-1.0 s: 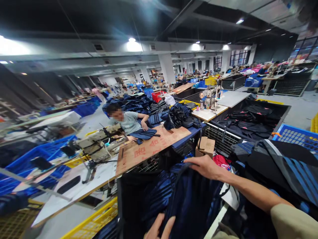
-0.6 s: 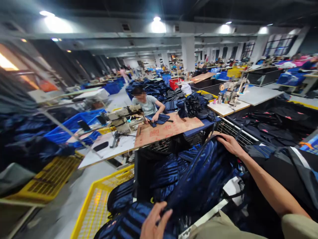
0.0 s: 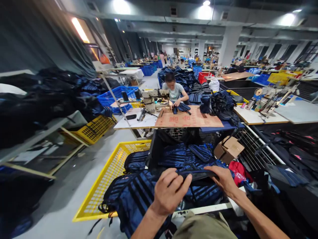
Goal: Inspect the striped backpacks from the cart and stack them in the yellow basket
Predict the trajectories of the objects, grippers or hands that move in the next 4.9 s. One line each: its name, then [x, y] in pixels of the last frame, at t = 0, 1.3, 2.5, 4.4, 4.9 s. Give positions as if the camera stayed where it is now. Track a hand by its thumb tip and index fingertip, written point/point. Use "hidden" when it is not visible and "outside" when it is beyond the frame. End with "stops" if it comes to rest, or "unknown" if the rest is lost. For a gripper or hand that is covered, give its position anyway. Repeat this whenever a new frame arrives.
blue backpack with black stripes: [194, 187] [145, 207] [142, 204] stops
blue backpack with black stripes: hidden [171, 158] [174, 152] hidden [198, 163]
left hand: [182, 177]/[189, 174] [154, 209]/[151, 201] unknown
right hand: [211, 173]/[205, 169] [177, 188]/[179, 187] [181, 157]/[181, 156] unknown

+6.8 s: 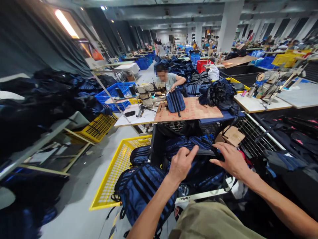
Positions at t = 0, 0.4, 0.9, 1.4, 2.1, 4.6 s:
blue backpack with black stripes: [204, 169] [225, 169] [205, 164] [198, 181] [191, 173] [146, 194]
left hand: [187, 155]/[196, 148] [190, 181]/[186, 180] [155, 159]/[158, 157] [184, 179]/[188, 177] [145, 200]/[142, 202] [164, 195]/[158, 188]
right hand: [211, 157]/[212, 149] [237, 146]/[234, 141] [239, 146]/[235, 143] [199, 176]/[192, 167] [196, 150]/[196, 145] [206, 171]/[206, 168]

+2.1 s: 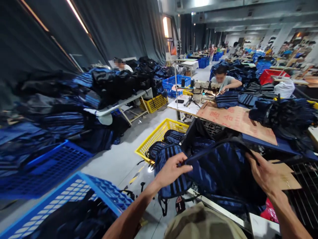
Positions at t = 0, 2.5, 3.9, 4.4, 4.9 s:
blue backpack with black stripes: [222, 174] [169, 166] stops
blue backpack with black stripes: hidden [208, 165] [203, 155] [223, 163] [224, 155]
left hand: [190, 165]/[185, 165] [182, 176]/[180, 168] [200, 134]/[199, 135] [209, 146]/[209, 147] [232, 185]/[230, 188]
right hand: [245, 156]/[243, 152] [225, 186]/[227, 184] [213, 178]/[214, 163] [227, 147]/[229, 157] [231, 136]/[233, 146]

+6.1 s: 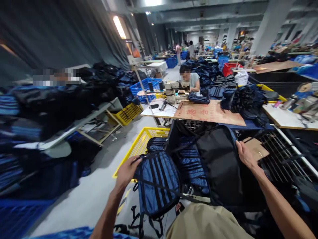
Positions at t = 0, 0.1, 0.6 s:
blue backpack with black stripes: [221, 167] [224, 166] [198, 172]
left hand: [144, 157]/[140, 156] [153, 154]/[150, 152] [208, 158]/[202, 154]
right hand: [236, 139]/[238, 148] [228, 143]/[232, 151] [207, 175]/[210, 183]

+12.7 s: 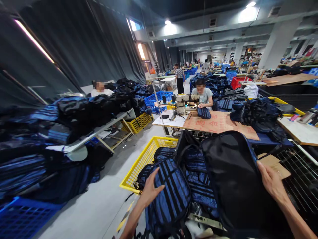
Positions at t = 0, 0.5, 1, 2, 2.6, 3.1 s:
blue backpack with black stripes: [238, 183] [206, 190] [230, 186] [215, 179] [231, 193] [230, 181]
left hand: [165, 182]/[160, 170] [203, 162]/[199, 162] [234, 209]/[224, 206] [188, 167]/[193, 161] [203, 190]/[194, 195] [180, 177]/[179, 179]
right hand: [257, 164]/[256, 171] [215, 202]/[214, 208] [237, 170]/[232, 165] [238, 162]/[240, 162] [248, 161]/[242, 150] [262, 156]/[257, 146]

